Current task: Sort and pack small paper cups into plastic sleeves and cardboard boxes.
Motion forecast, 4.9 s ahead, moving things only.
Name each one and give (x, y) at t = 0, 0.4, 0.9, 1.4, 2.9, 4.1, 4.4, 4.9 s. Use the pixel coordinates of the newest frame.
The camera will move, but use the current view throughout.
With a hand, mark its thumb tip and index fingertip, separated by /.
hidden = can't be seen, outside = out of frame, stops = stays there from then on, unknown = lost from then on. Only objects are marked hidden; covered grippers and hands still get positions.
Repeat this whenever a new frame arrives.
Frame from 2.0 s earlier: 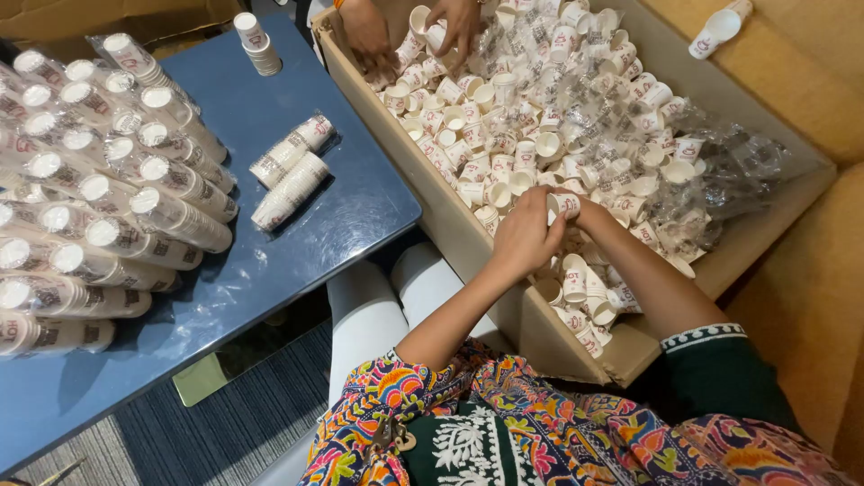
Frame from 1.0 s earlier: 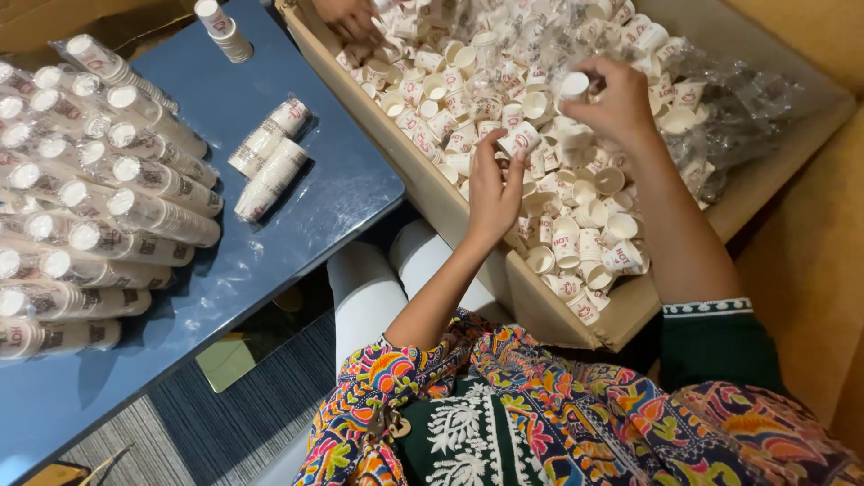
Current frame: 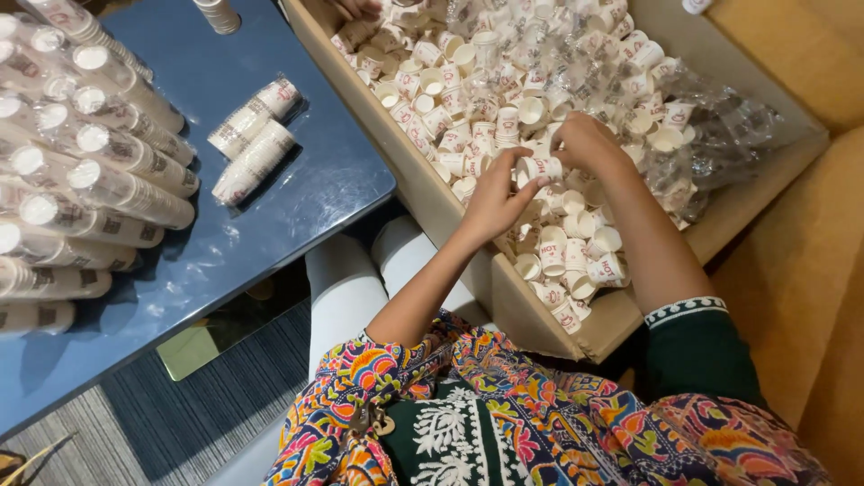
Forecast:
stack of white paper cups: (539, 170) (538, 169) (534, 169) (501, 136) (519, 138) (508, 133) (511, 134) (515, 141)
left hand: (544, 180)/(527, 153) (544, 179)/(529, 152) (540, 179)/(524, 153) (507, 150)/(486, 126) (520, 150)/(505, 128) (508, 145)/(494, 126) (507, 146)/(493, 127) (498, 144)/(502, 126)
right hand: (558, 160)/(552, 148) (563, 167)/(562, 158) (545, 155)/(547, 159) (513, 175)/(520, 164) (554, 115)/(563, 93) (524, 128)/(527, 124) (557, 98)/(547, 111) (516, 183)/(509, 162)

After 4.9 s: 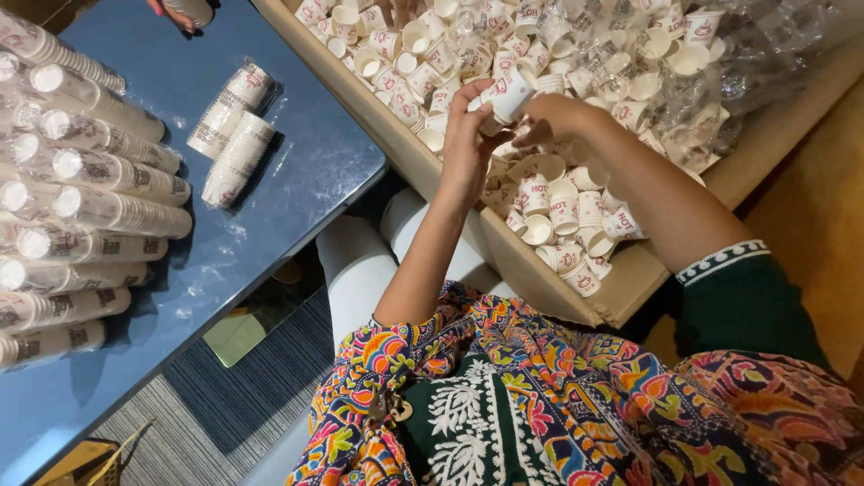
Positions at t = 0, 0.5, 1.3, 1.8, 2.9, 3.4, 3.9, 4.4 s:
stack of white paper cups: (504, 99) (498, 99) (513, 100) (514, 106) (526, 116) (514, 102) (521, 96) (518, 108)
left hand: (484, 105)/(488, 83) (486, 95)/(489, 86) (519, 107)/(503, 87) (518, 107)/(508, 93) (539, 116)/(545, 109) (521, 105)/(513, 98) (522, 110)/(513, 109) (525, 112)/(524, 111)
right hand: (517, 141)/(507, 118) (502, 156)/(494, 147) (525, 44)/(493, 53) (540, 122)/(541, 93) (557, 38)/(495, 36) (507, 134)/(502, 112) (547, 75)/(529, 70) (541, 94)/(536, 87)

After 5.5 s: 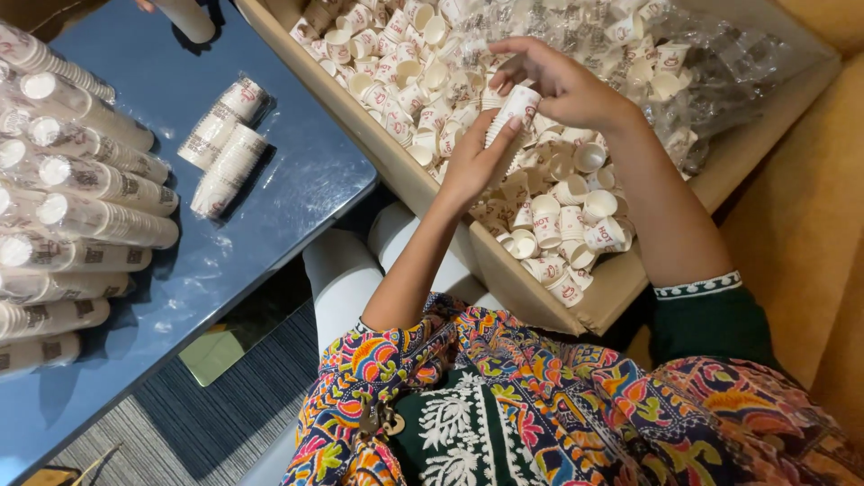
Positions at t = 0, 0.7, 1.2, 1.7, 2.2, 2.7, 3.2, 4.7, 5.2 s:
left hand: (515, 122)/(510, 115) (518, 125)/(513, 119) (509, 117)/(499, 93) (510, 115)/(507, 101) (511, 121)/(507, 105) (506, 119)/(505, 102) (507, 125)/(509, 107) (508, 123)/(503, 91) (507, 118)/(508, 91)
right hand: (539, 103)/(490, 62) (544, 73)/(546, 76) (523, 102)/(495, 74) (568, 123)/(577, 112) (553, 69)/(548, 68) (532, 149)/(540, 130) (542, 61)/(544, 59) (568, 47)/(564, 68) (551, 147)/(541, 134)

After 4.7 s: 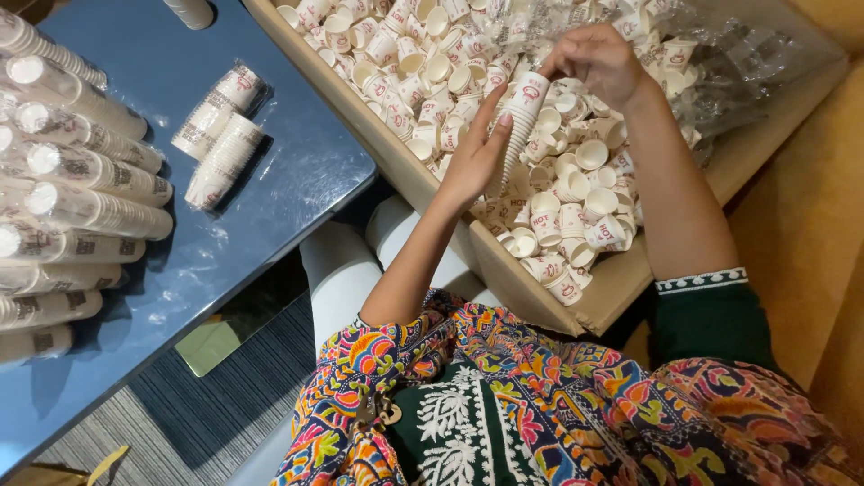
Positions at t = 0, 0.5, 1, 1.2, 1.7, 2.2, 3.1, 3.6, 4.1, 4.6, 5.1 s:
stack of white paper cups: (518, 121) (519, 114) (516, 114) (515, 115) (519, 110) (521, 113) (504, 92) (370, 107) (273, 141) (260, 158) (260, 158)
clear plastic sleeve: hidden hidden hidden hidden hidden hidden hidden (555, 62) (568, 40) (502, 39) (381, 81)
left hand: (509, 118)/(505, 86) (509, 114)/(510, 86) (506, 113)/(507, 87) (505, 112)/(504, 86) (507, 109)/(507, 82) (509, 109)/(513, 84) (488, 93)/(482, 56) (382, 129)/(345, 96) (305, 149)/(249, 145) (368, 164)/(316, 162) (398, 137)/(373, 98)
right hand: (572, 43)/(566, 65) (549, 144)/(540, 131) (554, 58)/(554, 74) (549, 60)/(549, 72) (552, 105)/(545, 97) (552, 51)/(563, 52) (586, 123)/(587, 59) (593, 117)/(591, 69) (616, 62)/(619, 31) outside (406, 93)/(424, 99)

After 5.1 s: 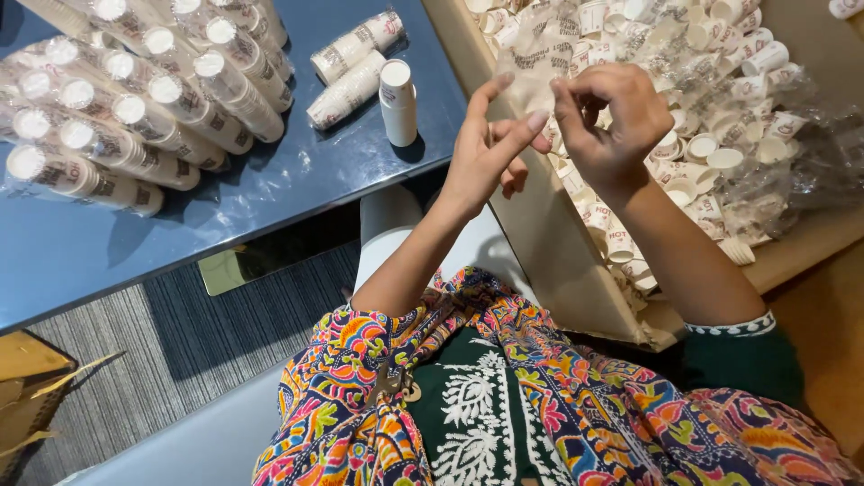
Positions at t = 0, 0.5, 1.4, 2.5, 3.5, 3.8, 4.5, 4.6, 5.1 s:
stack of white paper cups: (398, 103) (398, 103) (398, 103) (398, 103) (398, 103) (410, 104) (421, 161) (429, 161) (412, 126)
clear plastic sleeve: (543, 61) (515, 61) (553, 126) (460, 91) (439, 33) (414, 67) (432, 168) (442, 162) (434, 117)
left hand: (531, 117)/(508, 80) (448, 104)/(461, 60) (433, 146)/(454, 139) (388, 93)/(400, 92) (376, 66)/(381, 78) (388, 106)/(384, 115) (383, 101)/(385, 104) (388, 104)/(389, 106) (378, 100)/(357, 79)
right hand: (558, 79)/(575, 89) (518, 122)/(530, 133) (500, 80)/(457, 91) (451, 84)/(449, 72) (431, 67)/(438, 73) (433, 108)/(440, 114) (423, 92)/(425, 95) (427, 96)/(429, 94) (460, 78)/(456, 77)

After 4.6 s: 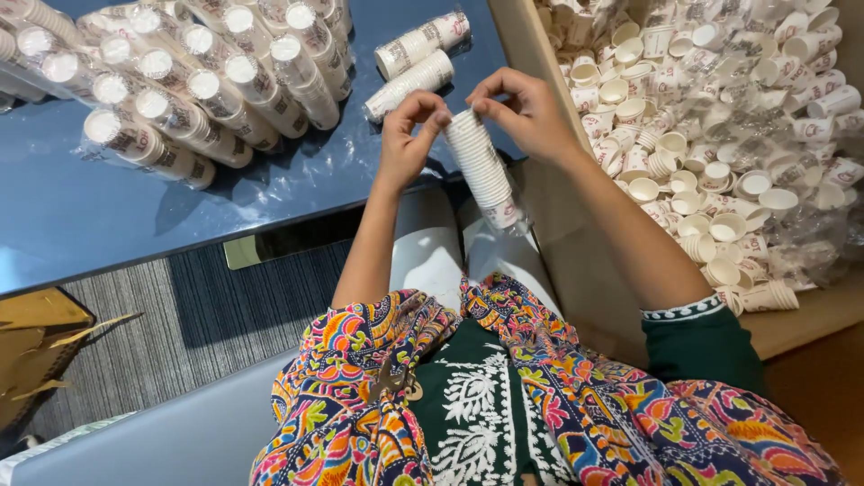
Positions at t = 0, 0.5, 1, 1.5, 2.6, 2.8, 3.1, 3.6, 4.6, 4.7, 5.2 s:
stack of white paper cups: (482, 167) (488, 132) (480, 110) (485, 125) (478, 153) (448, 135) (448, 147) (374, 168) (127, 172) (116, 178) (116, 178)
clear plastic sleeve: (483, 170) (488, 125) (479, 102) (487, 122) (482, 153) (451, 135) (451, 146) (376, 161) (125, 172) (114, 178) (114, 178)
left hand: (439, 107)/(439, 109) (436, 102)/(419, 79) (513, 137)/(479, 91) (499, 154)/(481, 90) (487, 132)/(460, 131) (431, 104)/(419, 113) (410, 115)/(392, 105) (371, 164)/(397, 159) (157, 181)/(115, 152) (136, 201)/(71, 171) (391, 181)/(382, 163)
right hand: (478, 104)/(480, 102) (520, 91)/(517, 89) (513, 99)/(540, 86) (491, 142)/(495, 123) (493, 128)/(501, 85) (475, 166)/(472, 113) (480, 180)/(470, 135) (495, 127)/(501, 93) (504, 126)/(507, 98) (506, 123)/(509, 97) (559, 117)/(562, 96)

